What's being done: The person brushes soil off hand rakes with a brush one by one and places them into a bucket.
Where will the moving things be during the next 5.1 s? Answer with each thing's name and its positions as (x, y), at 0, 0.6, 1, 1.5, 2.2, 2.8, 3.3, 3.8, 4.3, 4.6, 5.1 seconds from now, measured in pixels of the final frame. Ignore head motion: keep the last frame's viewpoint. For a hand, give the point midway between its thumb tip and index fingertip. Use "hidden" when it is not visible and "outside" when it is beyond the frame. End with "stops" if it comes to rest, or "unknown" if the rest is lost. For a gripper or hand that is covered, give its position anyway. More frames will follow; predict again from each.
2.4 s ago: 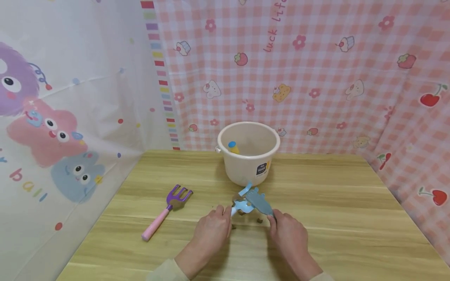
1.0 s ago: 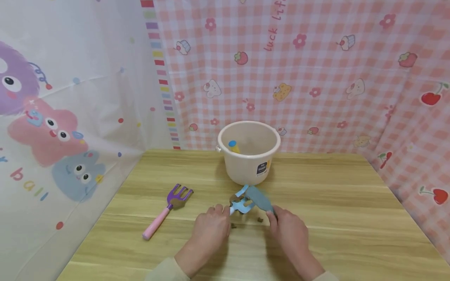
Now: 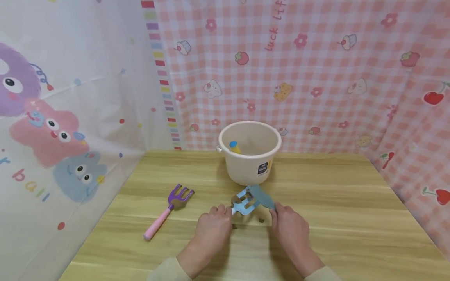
gray-blue brush: (265, 200) (261, 203) (271, 205) (277, 199) (257, 209) (259, 207) (261, 204) (258, 206) (262, 205) (265, 204) (257, 207)
left hand: (224, 211) (225, 211) (222, 212) (221, 210) (228, 212) (229, 212) (229, 213) stops
right hand: (269, 205) (267, 211) (274, 211) (279, 207) (260, 214) (263, 213) (263, 212) (262, 211) (266, 210) (269, 208) (260, 212)

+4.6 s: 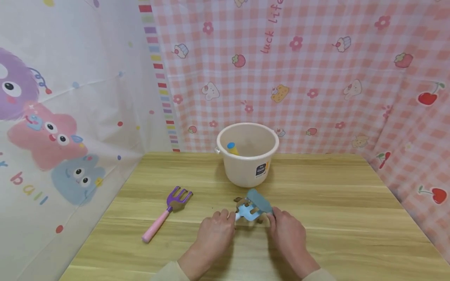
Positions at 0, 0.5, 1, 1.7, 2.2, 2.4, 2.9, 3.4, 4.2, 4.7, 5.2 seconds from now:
gray-blue brush: (263, 205) (255, 208) (258, 206) (264, 204) (262, 206) (265, 205) (253, 209) (262, 205) (261, 204) (257, 206) (254, 204)
right hand: (267, 209) (259, 213) (262, 210) (268, 209) (265, 212) (268, 211) (254, 212) (264, 211) (263, 209) (261, 210) (258, 209)

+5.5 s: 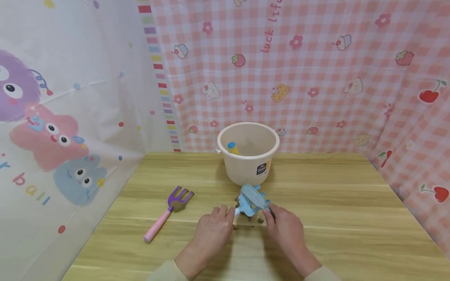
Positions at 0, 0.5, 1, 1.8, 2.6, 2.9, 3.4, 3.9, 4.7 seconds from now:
light blue hand rake: (243, 208) (240, 209) (243, 210) (238, 209) (235, 204) (236, 204) (235, 202) (234, 200) (234, 206)
gray-blue brush: (259, 201) (254, 204) (260, 201) (255, 203) (262, 204) (265, 202) (269, 201) (261, 206) (253, 208)
left hand: (230, 214) (226, 213) (226, 214) (219, 213) (220, 209) stops
right hand: (262, 206) (259, 206) (262, 209) (259, 207) (263, 209) (266, 209) (268, 209) (264, 214) (259, 215)

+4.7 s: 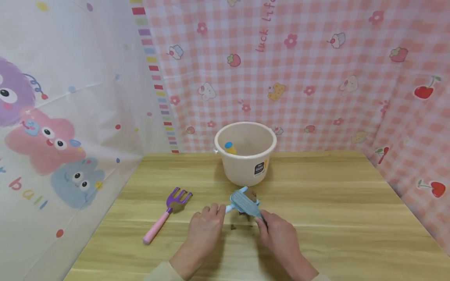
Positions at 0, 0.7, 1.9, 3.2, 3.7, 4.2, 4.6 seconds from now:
light blue hand rake: (233, 206) (234, 207) (232, 205) (225, 141) (228, 128) (238, 132) (250, 140)
gray-blue brush: (251, 208) (263, 203) (254, 203) (279, 200) (280, 201) stops
left hand: (219, 208) (218, 210) (219, 208) (211, 152) (214, 139) (226, 138) (237, 137)
right hand: (258, 214) (266, 209) (260, 212) (278, 205) (279, 206) stops

